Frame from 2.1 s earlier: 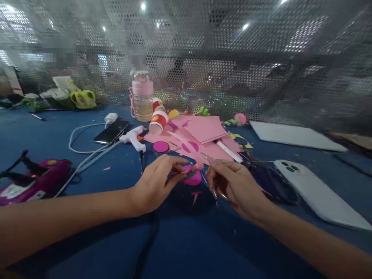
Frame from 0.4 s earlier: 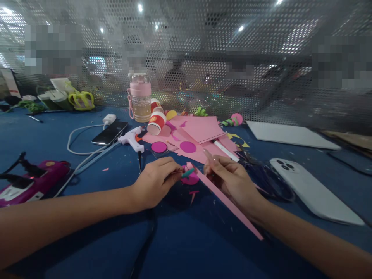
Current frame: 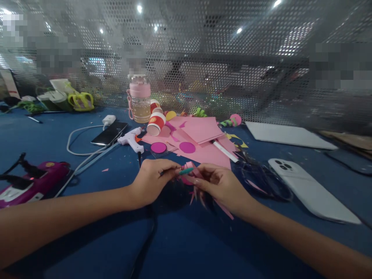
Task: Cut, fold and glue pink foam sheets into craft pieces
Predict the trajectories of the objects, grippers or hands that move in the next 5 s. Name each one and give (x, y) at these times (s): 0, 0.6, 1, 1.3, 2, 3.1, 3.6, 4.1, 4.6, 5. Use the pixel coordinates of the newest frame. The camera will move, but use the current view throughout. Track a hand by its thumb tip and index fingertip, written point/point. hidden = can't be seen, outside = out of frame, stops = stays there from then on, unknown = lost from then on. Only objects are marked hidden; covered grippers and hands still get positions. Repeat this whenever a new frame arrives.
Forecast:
long pink foam strip: (201, 177) (195, 170) (195, 170) (198, 173) (218, 195) (208, 174) (198, 188) (181, 191) (188, 191) (189, 188)
thin metal wire: hidden hidden hidden hidden hidden hidden (190, 162) (178, 151) (175, 145) (177, 151)
left hand: (178, 169)/(182, 175) (168, 151)/(173, 157) (163, 147)/(168, 156) (162, 147)/(168, 156) (169, 153)/(173, 165) (185, 179)/(184, 183) (188, 161)/(190, 166) (179, 161)/(185, 155) (179, 158)/(183, 153) (181, 160)/(186, 155)
right hand: (188, 179)/(192, 179) (196, 182)/(203, 199) (193, 174)/(185, 177) (197, 174)/(199, 192) (194, 174)/(202, 201) (200, 159)/(207, 182) (188, 169)/(194, 189) (174, 185)/(185, 204) (187, 187)/(195, 202) (190, 175)/(209, 196)

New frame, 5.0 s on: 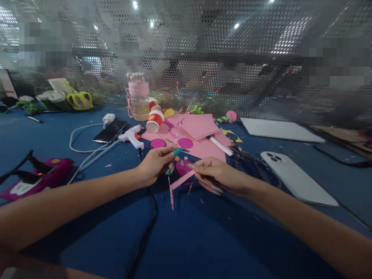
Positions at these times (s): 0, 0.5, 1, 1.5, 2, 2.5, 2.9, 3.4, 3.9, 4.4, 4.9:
long pink foam strip: (187, 177) (189, 173) (198, 161) (199, 158) (183, 162) (189, 155) (193, 144) (192, 146) (159, 171) (170, 171) (181, 172)
thin metal wire: (175, 145) (174, 150) (176, 157) (144, 155) (152, 142) (170, 143) (167, 140) (159, 136) hidden hidden hidden
left hand: (179, 153)/(183, 149) (178, 154)/(181, 154) (188, 162)/(191, 150) (181, 153)/(184, 150) (164, 140)/(169, 138) (176, 142)/(180, 145) (180, 140)/(177, 144) (184, 141)/(178, 146) (177, 137)/(174, 139) (187, 156)/(182, 125) (190, 167)/(199, 147)
right hand: (187, 166)/(204, 182) (193, 161)/(206, 176) (199, 151)/(207, 164) (203, 158)/(203, 161) (184, 182)/(178, 175) (198, 161)/(189, 154) (206, 150)/(187, 140) (188, 179)/(180, 139) (190, 161)/(179, 137) (203, 165)/(177, 146) (203, 173)/(175, 164)

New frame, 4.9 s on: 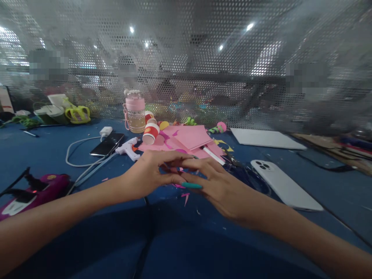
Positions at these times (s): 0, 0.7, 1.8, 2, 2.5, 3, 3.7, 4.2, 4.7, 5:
long pink foam strip: (177, 185) (176, 199) (181, 188) (181, 189) (192, 172) (144, 220) (171, 197) (149, 197) (167, 207) (183, 206)
thin metal wire: hidden hidden hidden hidden (125, 172) (128, 170) hidden hidden (140, 166) (143, 166)
left hand: (185, 181)/(193, 161) (179, 164)/(185, 163) (178, 161)/(172, 152) (176, 161)/(170, 151) (175, 168)/(174, 165) (178, 191)/(180, 197) (176, 181)/(185, 184) (172, 185)/(185, 185) (174, 183)/(182, 184) (173, 179)/(179, 181)
right hand: (198, 185)/(172, 178) (198, 178)/(200, 177) (195, 188)/(189, 177) (200, 188)/(192, 187) (200, 174)/(195, 185) (198, 163)/(202, 181) (192, 164)/(195, 182) (192, 167)/(206, 186) unknown

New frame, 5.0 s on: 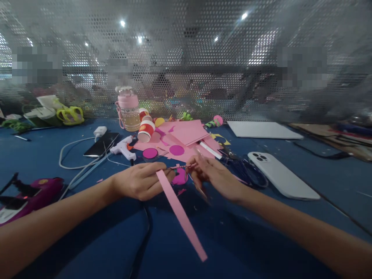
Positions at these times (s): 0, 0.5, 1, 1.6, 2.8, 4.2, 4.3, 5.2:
long pink foam strip: (176, 205) (173, 208) (147, 202) (142, 137) (176, 181) (186, 173) (186, 173) (189, 170)
thin metal wire: (134, 166) (130, 168) hidden hidden hidden (172, 162) (170, 159) (169, 159)
left hand: (166, 178)/(172, 179) (170, 181)/(174, 184) (167, 186)/(180, 194) (169, 171)/(174, 166) (178, 169)/(172, 162) (180, 179)/(178, 171) (180, 178)/(177, 171) (177, 173)/(173, 156)
right hand: (192, 157)/(188, 172) (192, 180)/(187, 177) (183, 166)/(190, 179) (184, 169)/(191, 176) (190, 167)/(176, 171) (194, 165)/(195, 170) (194, 165)/(198, 172) (193, 164)/(195, 170)

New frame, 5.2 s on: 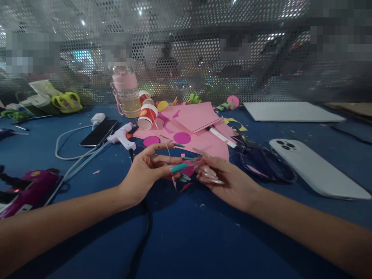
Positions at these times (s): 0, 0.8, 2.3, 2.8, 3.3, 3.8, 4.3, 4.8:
long pink foam strip: (195, 164) (193, 168) (197, 168) (195, 165) (196, 167) (195, 163) (197, 170) (192, 171)
thin metal wire: (168, 150) (169, 149) (178, 150) (170, 143) (175, 147) (166, 142) (168, 149) (177, 154)
left hand: (178, 167)/(174, 146) (180, 172)/(171, 139) (181, 171)/(179, 146) (177, 164)/(171, 143) (181, 167)/(172, 143) (178, 163)/(177, 146) (183, 172)/(180, 151) (183, 175)/(180, 149)
right hand: (200, 156)/(202, 163) (201, 159)/(201, 166) (211, 162)/(221, 168) (206, 160)/(215, 166) (207, 161)/(218, 168) (205, 157)/(211, 162) (205, 163)/(215, 169) (202, 163)/(214, 171)

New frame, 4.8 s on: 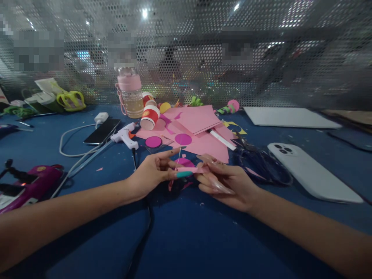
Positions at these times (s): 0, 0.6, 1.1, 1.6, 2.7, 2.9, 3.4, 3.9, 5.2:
long pink foam strip: (194, 170) (193, 174) (194, 173) (195, 175) (216, 160) (221, 155) (217, 161) (225, 171) (227, 177)
thin metal wire: (180, 153) (173, 164) (168, 156) (166, 161) (177, 153) (176, 153) (184, 148) (187, 157) (185, 157)
left hand: (185, 173)/(183, 149) (188, 183)/(179, 173) (188, 186)/(170, 176) (190, 186)/(169, 174) (190, 175)/(183, 158) (189, 172)/(183, 156) (190, 176)/(184, 169) (193, 179)/(188, 172) (190, 183)/(191, 166)
right hand: (204, 162)/(215, 170) (205, 165)/(214, 173) (204, 164)/(214, 174) (206, 163)/(205, 170) (201, 159)/(205, 168) (208, 149)/(213, 160) (201, 170)/(207, 168) (195, 167)/(201, 184) (189, 173)/(205, 181)

